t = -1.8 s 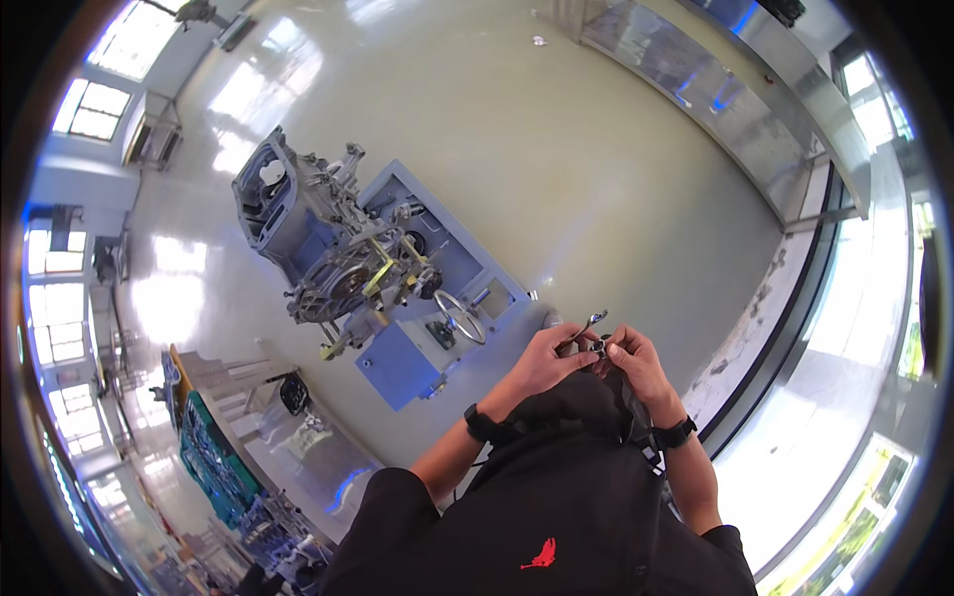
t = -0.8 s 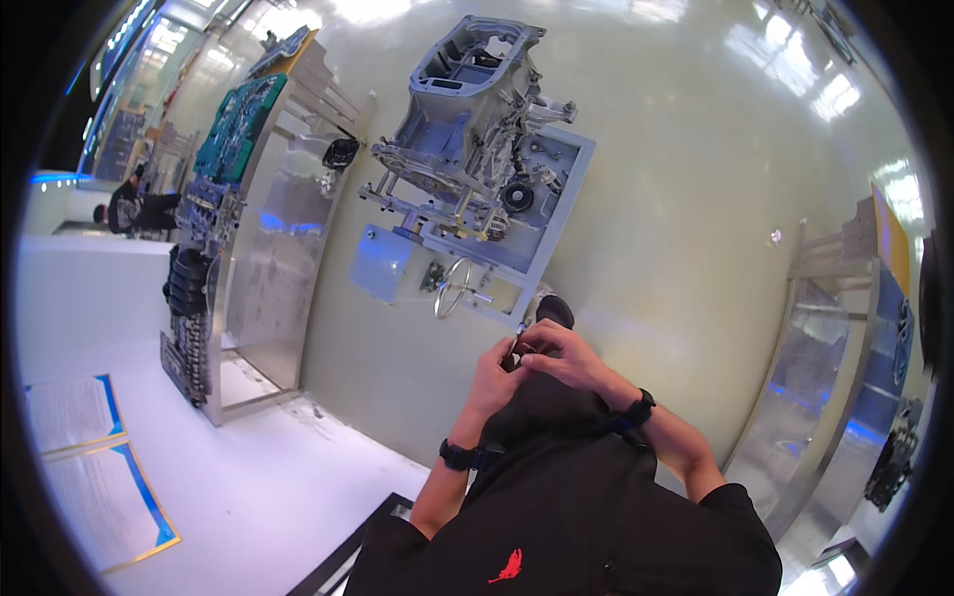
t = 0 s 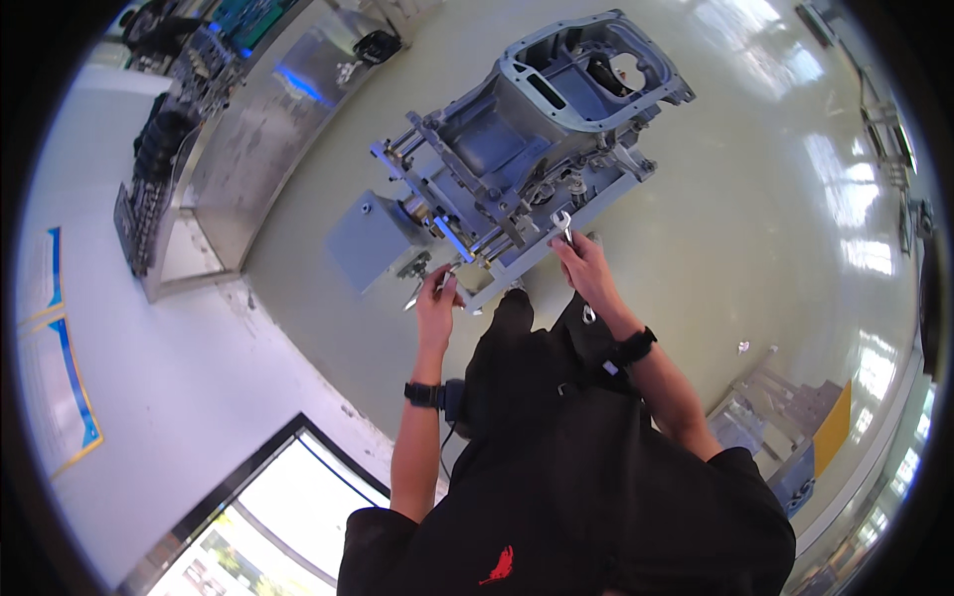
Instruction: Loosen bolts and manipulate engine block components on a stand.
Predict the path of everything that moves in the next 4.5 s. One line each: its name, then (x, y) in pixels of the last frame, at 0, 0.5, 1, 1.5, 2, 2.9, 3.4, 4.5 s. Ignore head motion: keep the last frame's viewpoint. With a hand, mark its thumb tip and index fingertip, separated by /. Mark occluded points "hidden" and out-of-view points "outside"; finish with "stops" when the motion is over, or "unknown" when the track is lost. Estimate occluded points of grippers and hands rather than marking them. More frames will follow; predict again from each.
large silver combination wrench: (574, 264) (548, 237) (553, 235) (566, 245) (572, 259) (562, 254) (560, 253) (572, 259)
small metal wrench: (444, 282) (451, 273) (458, 265) (456, 273) (461, 261) stops
left hand: (456, 274)/(452, 261) (457, 268)/(461, 262) (467, 261)/(466, 259) (456, 273)/(458, 258) (464, 261)/(464, 251) (462, 253)/(468, 263) (466, 253)/(476, 270) (458, 252)/(466, 269)
right hand: (558, 237)/(553, 245) (519, 221)/(523, 227) (522, 218)/(532, 226) (548, 224)/(541, 231) (556, 239)/(547, 243) (548, 238)/(540, 242) (546, 231)/(541, 241) (554, 229)/(543, 234)

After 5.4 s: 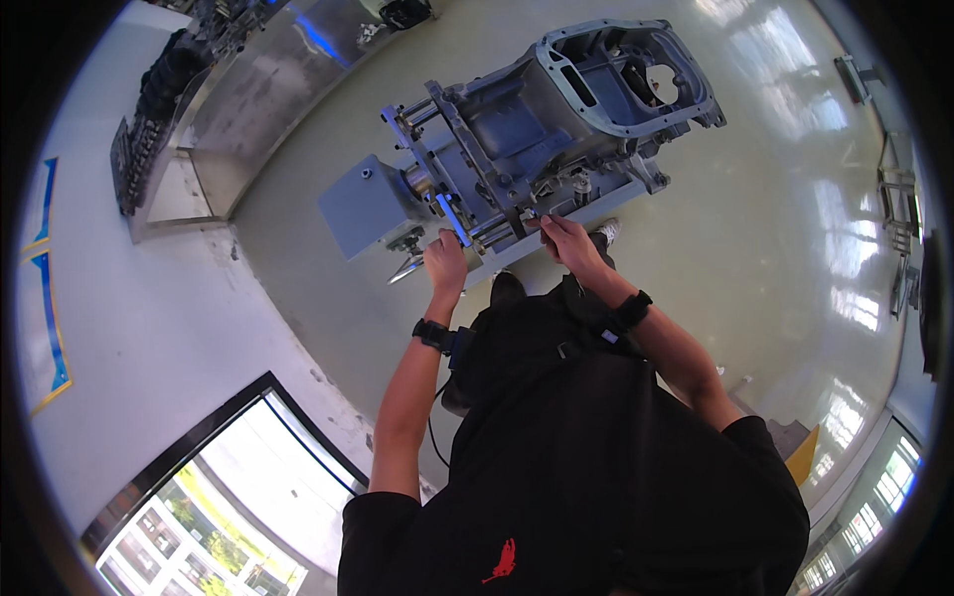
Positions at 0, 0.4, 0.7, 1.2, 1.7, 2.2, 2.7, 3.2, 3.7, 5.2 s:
small metal wrench: (449, 246) (451, 247) (452, 248) (453, 250) (454, 252) (454, 246) (463, 251) (473, 256) (482, 261) (458, 248)
left hand: (451, 233)/(456, 247) (452, 233)/(460, 245) (452, 233)/(460, 246) (450, 234)/(458, 253) (452, 234)/(457, 254) (455, 232)/(462, 251) (462, 229)/(468, 244) (467, 233)/(472, 243) (476, 244)/(479, 269) (462, 246)/(465, 244)

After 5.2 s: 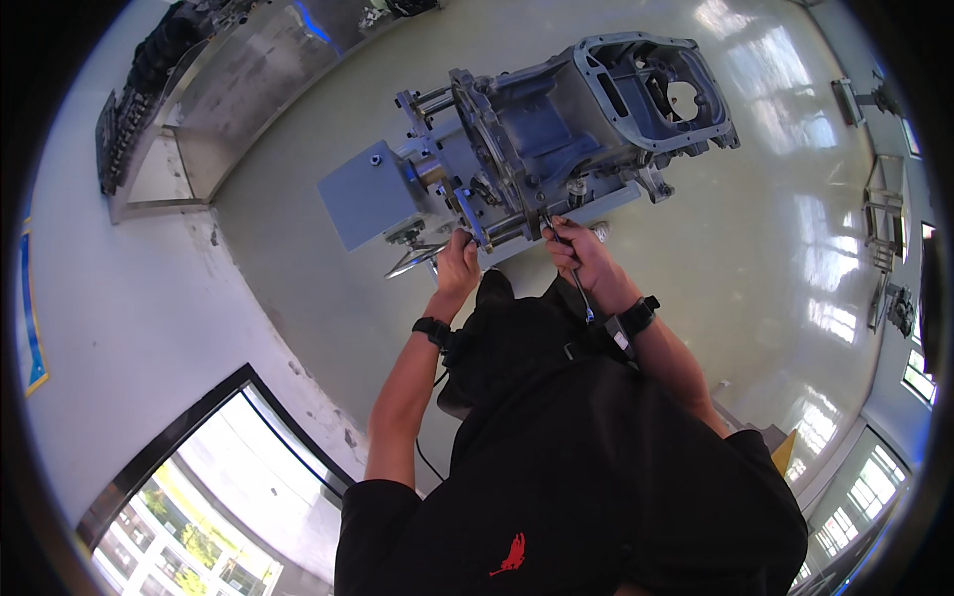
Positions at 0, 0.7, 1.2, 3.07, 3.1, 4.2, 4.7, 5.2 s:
left hand: (474, 242)/(473, 240) (465, 229)/(471, 245) (467, 228)/(477, 245) (472, 238)/(474, 246) (472, 238)/(474, 246) (466, 230)/(468, 248) stops

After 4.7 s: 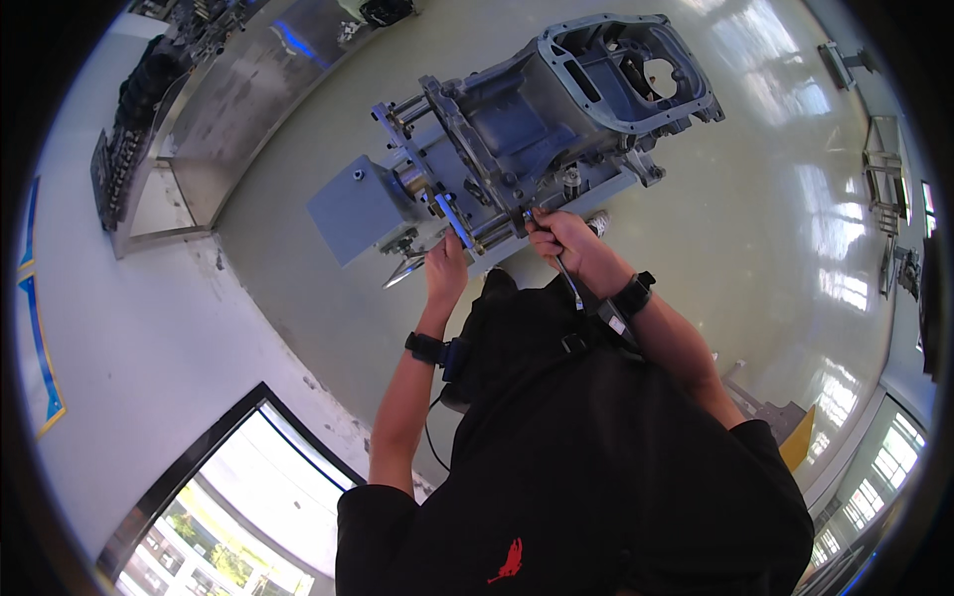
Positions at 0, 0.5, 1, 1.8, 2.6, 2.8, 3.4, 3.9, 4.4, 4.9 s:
large silver combination wrench: (559, 262) (552, 263) (574, 254) (562, 228) (568, 225) (573, 238) (566, 225) (561, 221) (557, 228) (555, 229)
left hand: (452, 230)/(458, 255) (452, 235)/(457, 256) (459, 243)/(465, 255) (456, 241)/(466, 265) (464, 234)/(472, 245) (454, 223)/(467, 252) (450, 227)/(471, 242) (454, 227)/(474, 255) (456, 226)/(469, 237) (459, 228)/(470, 240)
right hand: (538, 215)/(535, 219) (529, 216)/(528, 219) (544, 208)/(544, 215) (533, 212)/(535, 203) (538, 213)/(544, 209) (529, 192)/(533, 186) (534, 202)/(536, 198) (534, 197)/(535, 195) (528, 198)/(530, 198) (532, 201)/(527, 193)

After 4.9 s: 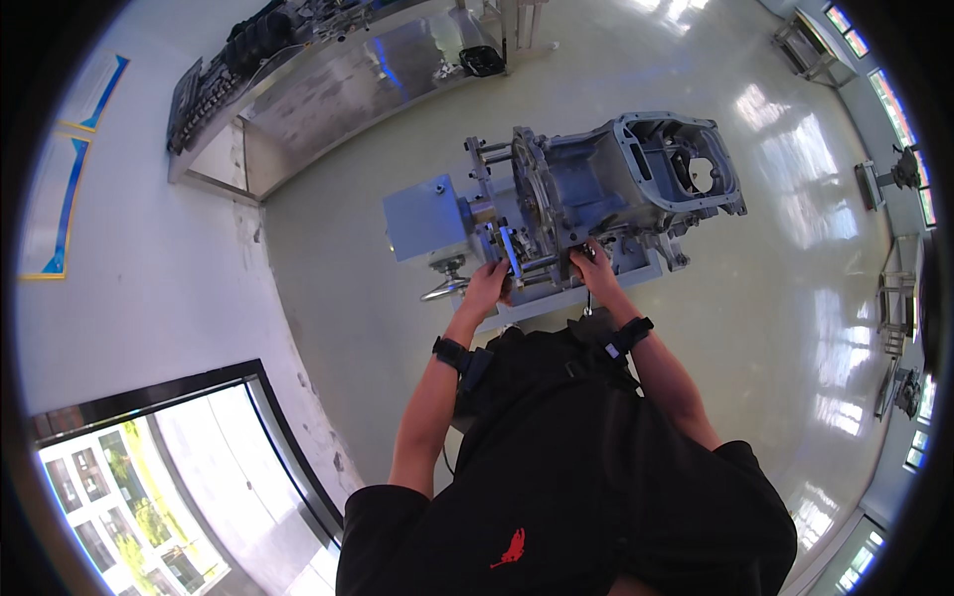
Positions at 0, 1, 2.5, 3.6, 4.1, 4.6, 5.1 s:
small metal wrench: (501, 277) (505, 279) (502, 290) (509, 291) (504, 299) (503, 304) (505, 297)
left hand: (507, 260)/(512, 275) (509, 263)/(513, 278) (501, 265)/(509, 285) (505, 270)/(517, 285) (494, 281)/(507, 291) stops

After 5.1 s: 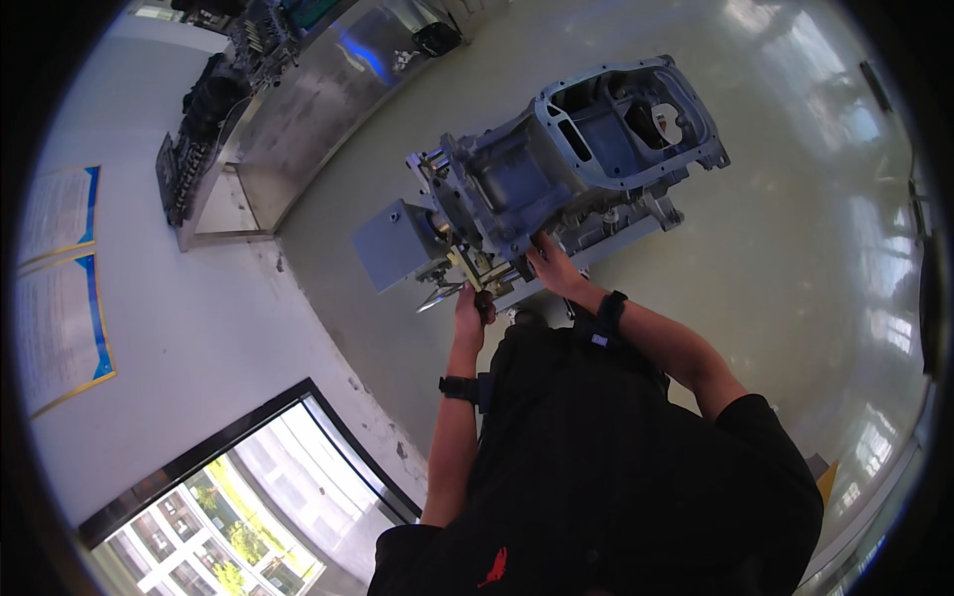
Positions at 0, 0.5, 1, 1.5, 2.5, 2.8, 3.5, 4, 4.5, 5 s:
large silver combination wrench: (555, 276) (556, 270) (555, 272) (554, 270) (513, 323) (480, 336) (431, 340) (437, 316) (438, 268) (441, 256)
small metal wrench: (483, 301) (484, 295) (481, 294) (480, 295) (484, 296) (454, 304) (420, 309) (404, 290) (400, 261) (403, 251)
left hand: (470, 282)/(484, 290) (474, 278)/(487, 289) (471, 275)/(485, 285) (469, 275)/(484, 287) (494, 296)/(488, 278) (468, 307)/(460, 290) (429, 305)/(422, 297) (408, 281)/(413, 277) (409, 257)/(406, 250) (410, 253)/(406, 243)
right hand: (530, 253)/(528, 242) (531, 249)/(529, 234) (531, 246)/(532, 235) (529, 248)/(528, 238) (502, 278)/(480, 275) (470, 291)/(447, 288) (425, 289)/(409, 288) (417, 272)/(414, 273) (415, 246)/(420, 247) (417, 239)/(425, 238)

